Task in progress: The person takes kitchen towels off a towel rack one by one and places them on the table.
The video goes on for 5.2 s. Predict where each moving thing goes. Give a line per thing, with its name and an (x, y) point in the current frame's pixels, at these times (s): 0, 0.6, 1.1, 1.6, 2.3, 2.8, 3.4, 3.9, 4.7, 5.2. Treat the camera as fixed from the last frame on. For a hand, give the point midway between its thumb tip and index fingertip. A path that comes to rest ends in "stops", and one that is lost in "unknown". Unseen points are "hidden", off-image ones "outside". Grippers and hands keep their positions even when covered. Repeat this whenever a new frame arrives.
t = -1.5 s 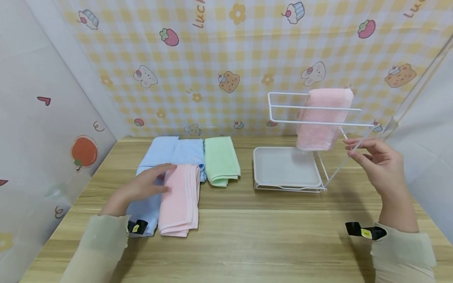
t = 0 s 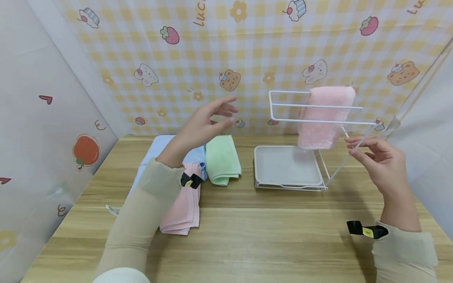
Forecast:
pink folded towel: (326, 116) (326, 116) (326, 116) (326, 116) (324, 117) (316, 113) (313, 111) (321, 110) (324, 107) (321, 96)
left hand: (234, 107) (279, 82) (311, 87) (321, 84) (322, 96) (311, 94) (315, 87) (320, 85) (324, 88) (312, 89)

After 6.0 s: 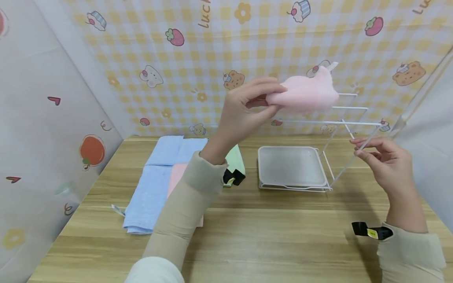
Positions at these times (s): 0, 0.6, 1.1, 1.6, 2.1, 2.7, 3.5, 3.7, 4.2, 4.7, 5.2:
pink folded towel: (306, 94) (291, 101) (266, 108) (242, 113) (228, 163) (221, 190) (225, 202) (223, 199) (222, 199) (220, 199) hidden
left hand: (280, 98) (263, 108) (230, 113) (208, 118) (210, 140) (208, 166) (217, 171) (215, 166) (216, 168) (214, 171) unknown

